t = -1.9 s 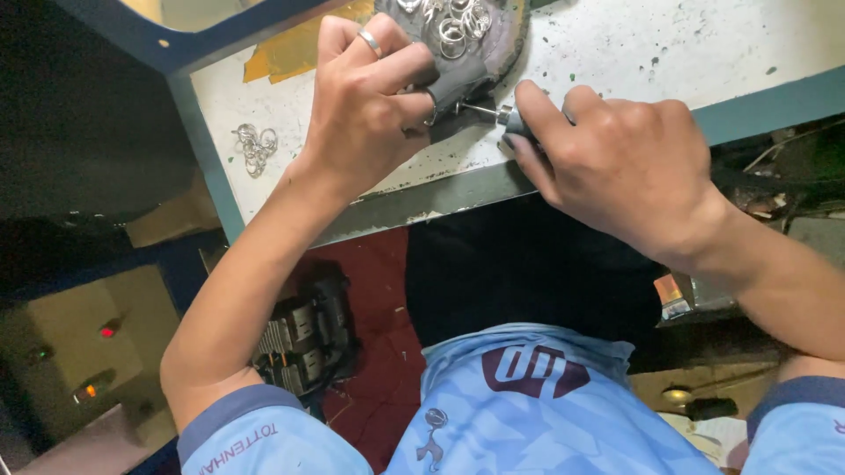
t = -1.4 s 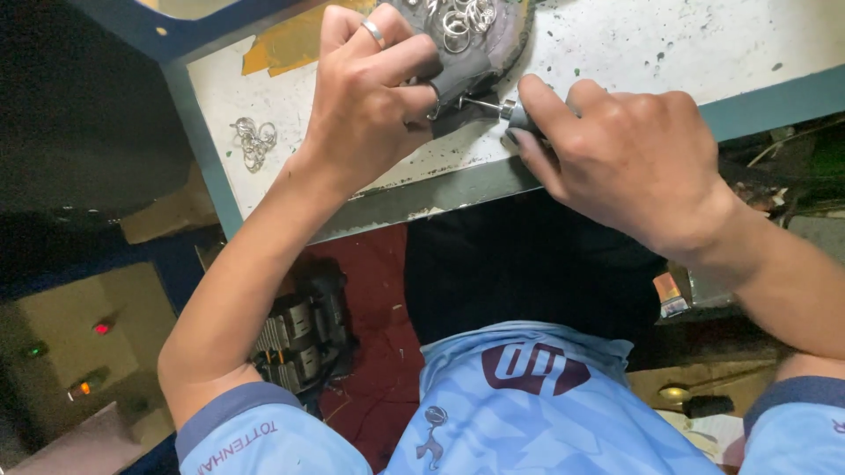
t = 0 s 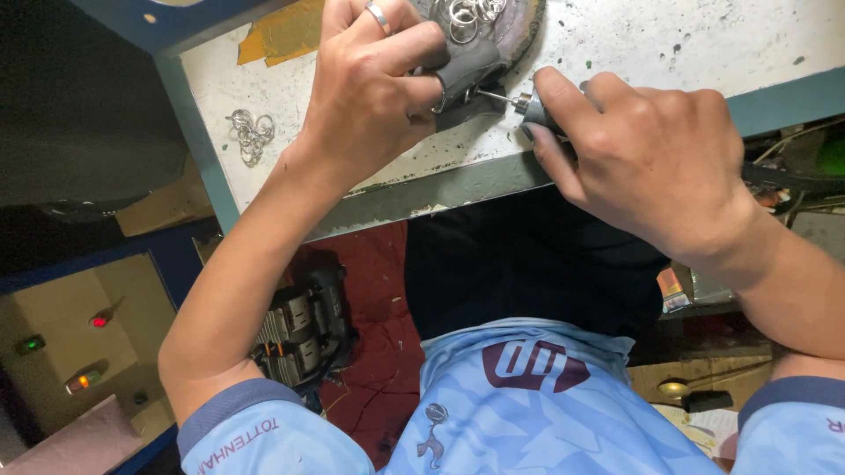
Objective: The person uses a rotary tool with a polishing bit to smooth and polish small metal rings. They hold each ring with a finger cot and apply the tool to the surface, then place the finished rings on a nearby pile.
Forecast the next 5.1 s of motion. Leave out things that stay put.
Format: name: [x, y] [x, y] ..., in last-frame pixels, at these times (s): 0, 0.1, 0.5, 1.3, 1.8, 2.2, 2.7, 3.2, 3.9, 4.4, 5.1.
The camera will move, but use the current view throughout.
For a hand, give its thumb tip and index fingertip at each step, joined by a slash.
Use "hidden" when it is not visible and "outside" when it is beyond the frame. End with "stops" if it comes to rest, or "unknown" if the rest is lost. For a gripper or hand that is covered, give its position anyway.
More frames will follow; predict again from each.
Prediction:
rotary tool with polishing bit: [539, 110] [537, 110] [529, 107] [527, 107] [529, 105] [525, 107] [524, 109] [539, 111] [609, 98] [613, 92] [619, 91]
small silver ring: [469, 95] [467, 95] [465, 94] [464, 95] [464, 92] [462, 94] [462, 94] [465, 95] hidden hidden [282, 117]
left hand: [447, 72]/[406, 108] [444, 79]/[407, 107] [438, 71]/[406, 104] [435, 97]/[407, 105] [436, 84]/[408, 101] [443, 88]/[413, 101] [443, 92]/[409, 100] [412, 89]/[409, 105] [395, 80]/[383, 149] [339, 127]/[300, 131] [256, 147]/[244, 132]
right hand: [530, 128]/[552, 79] [528, 127]/[552, 77] [523, 127]/[541, 73] [521, 126]/[536, 73] [526, 125]/[539, 72] [522, 126]/[535, 73] [515, 126]/[534, 74] [524, 130]/[556, 79] [592, 107]/[612, 62] [605, 100]/[608, 55] [611, 97]/[613, 52]

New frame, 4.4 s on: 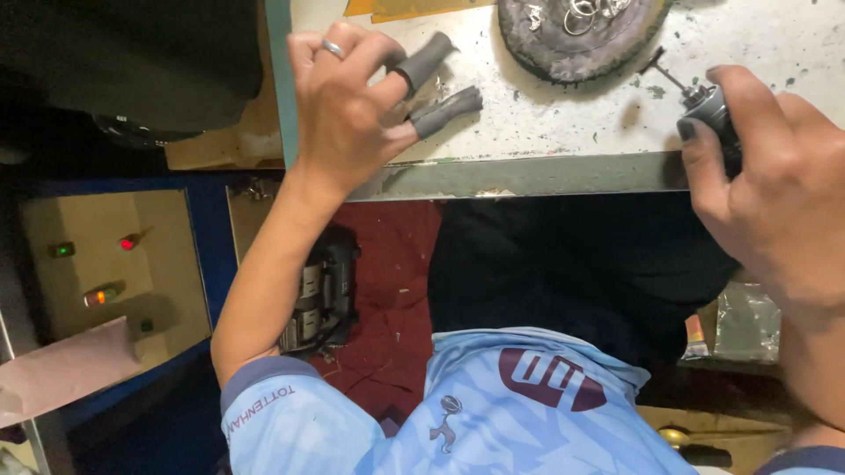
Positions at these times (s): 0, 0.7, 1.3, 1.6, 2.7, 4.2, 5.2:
rotary tool with polishing bit: [709, 113] [715, 113] [718, 114] [717, 112] [717, 111] [630, 56] [578, 6]
left hand: [427, 94]/[394, 87] [356, 91]/[346, 75] [404, 114]/[398, 94] [342, 146]/[324, 95] [449, 122]/[388, 117] [481, 138]/[453, 96] [449, 167]/[451, 176]
right hand: [698, 120]/[713, 75] [705, 118]/[719, 73] [703, 120]/[722, 70] [707, 119]/[722, 71] [695, 118]/[725, 64] [632, 55]/[627, 7] [550, 21]/outside

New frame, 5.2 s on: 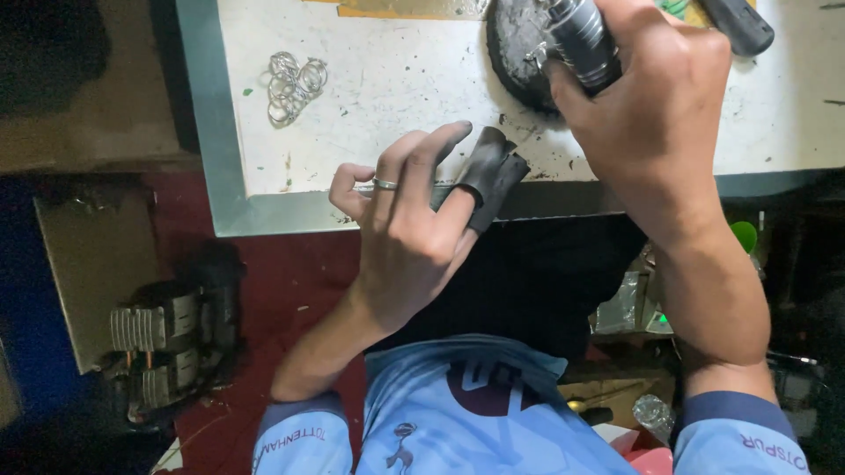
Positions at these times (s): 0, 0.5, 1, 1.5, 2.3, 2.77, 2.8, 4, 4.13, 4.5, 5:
rotary tool with polishing bit: [584, 45] [600, 65] [615, 61] [612, 88] [725, 90] [693, 67] [693, 68] [655, 145] [628, 148] [600, 143] [597, 142]
small silver ring: hidden [550, 95] [553, 114] [556, 133] [562, 108] [559, 108] [560, 108] [561, 111] [560, 112] [551, 118] [553, 118]
left hand: [449, 197]/[455, 208] [462, 151]/[494, 121] [494, 97]/[528, 97] [544, 111]/[529, 106] [566, 123]/[535, 112] [567, 122]/[529, 117] [566, 121]/[529, 118] [575, 127]/[529, 109] [576, 138]/[530, 111] [514, 99]/[513, 112] [525, 98]/[502, 124]
right hand: [548, 54]/outside [582, 86]/[605, 34] [582, 83]/[645, 2] [586, 98]/[660, 8] [719, 98]/[746, 58] [688, 77]/[710, 53] [687, 78]/[709, 54] [631, 154]/[657, 108] [611, 164]/[635, 115] [587, 160]/[611, 111] [593, 159]/[610, 108]

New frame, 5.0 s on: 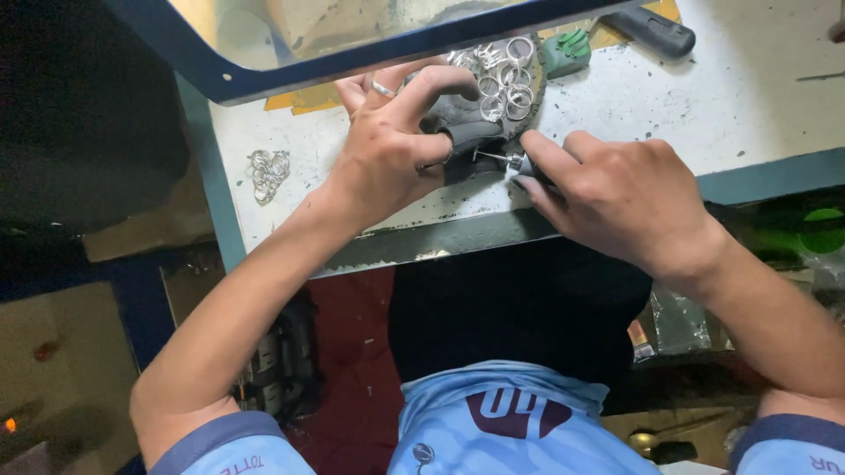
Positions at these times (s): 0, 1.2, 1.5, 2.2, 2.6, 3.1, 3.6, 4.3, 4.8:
left hand: [449, 141]/[428, 168] [444, 138]/[432, 166] [471, 145]/[437, 164] [486, 160]/[446, 163] [491, 165]/[460, 160] [487, 163]/[473, 158] [483, 154]/[459, 160] [486, 154]/[450, 160] [485, 152]/[460, 158]

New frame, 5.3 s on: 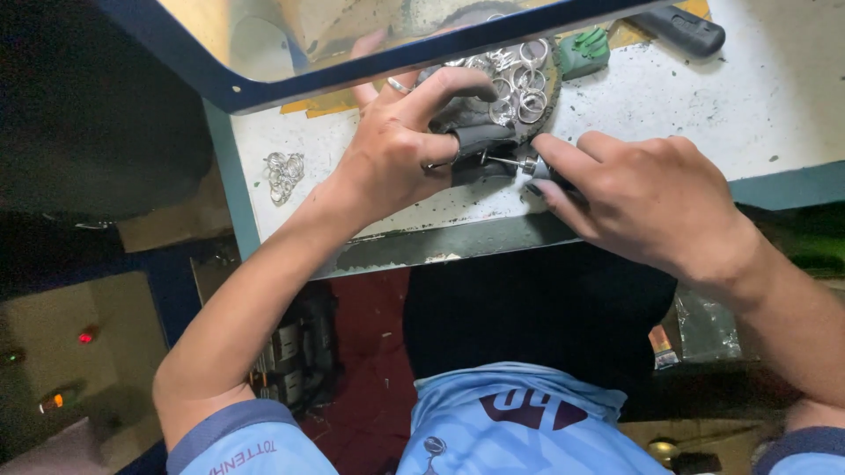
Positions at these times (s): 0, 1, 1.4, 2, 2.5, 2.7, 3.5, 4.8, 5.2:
rotary tool with polishing bit: [543, 169] [541, 166] [536, 169] [540, 169] [535, 168] [532, 169] [645, 118] [542, 179] [538, 177]
left hand: [504, 160]/[451, 169] [496, 156]/[453, 167] [502, 159]/[463, 166] [497, 156]/[450, 168] [486, 147]/[448, 168] [497, 161]/[458, 166] [462, 134]/[434, 176] [486, 140]/[446, 166] [474, 139]/[440, 171]
right hand: [543, 191]/[545, 137] [540, 186]/[543, 135] [535, 188]/[544, 142] [538, 192]/[547, 143] [531, 190]/[543, 141] [531, 187]/[541, 140] [637, 142]/[662, 83] [543, 197]/[551, 152] [537, 193]/[548, 150]

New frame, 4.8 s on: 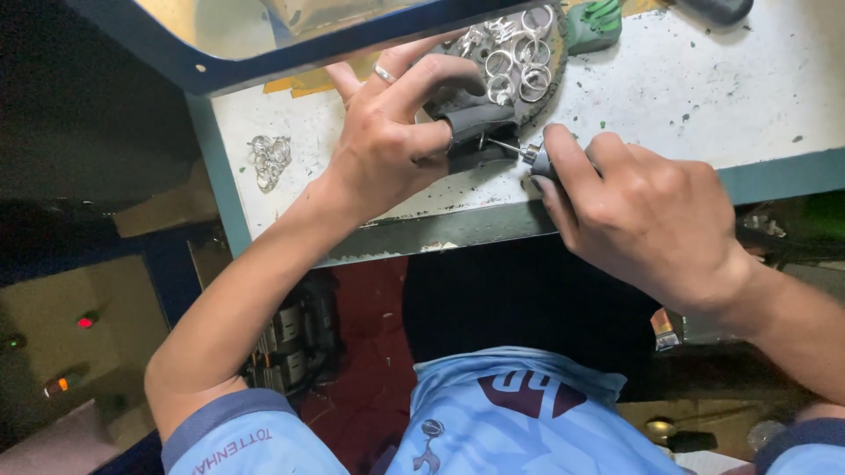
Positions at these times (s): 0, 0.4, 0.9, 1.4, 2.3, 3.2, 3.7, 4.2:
rotary tool with polishing bit: [544, 161] [540, 159] [538, 155] [547, 151] [546, 158] [540, 154] [549, 158] [624, 160]
left hand: [484, 119]/[441, 148] [471, 118]/[434, 153] [477, 118]/[440, 148] [487, 124]/[448, 143] [474, 114]/[436, 148] [483, 120]/[446, 144] [493, 132]/[443, 150] [504, 152]/[455, 154]
right hand: [545, 180]/[555, 131] [538, 177]/[551, 130] [544, 174]/[551, 132] [553, 172]/[554, 121] [551, 177]/[553, 128] [542, 173]/[557, 132] [547, 179]/[562, 129] [612, 175]/[632, 136]

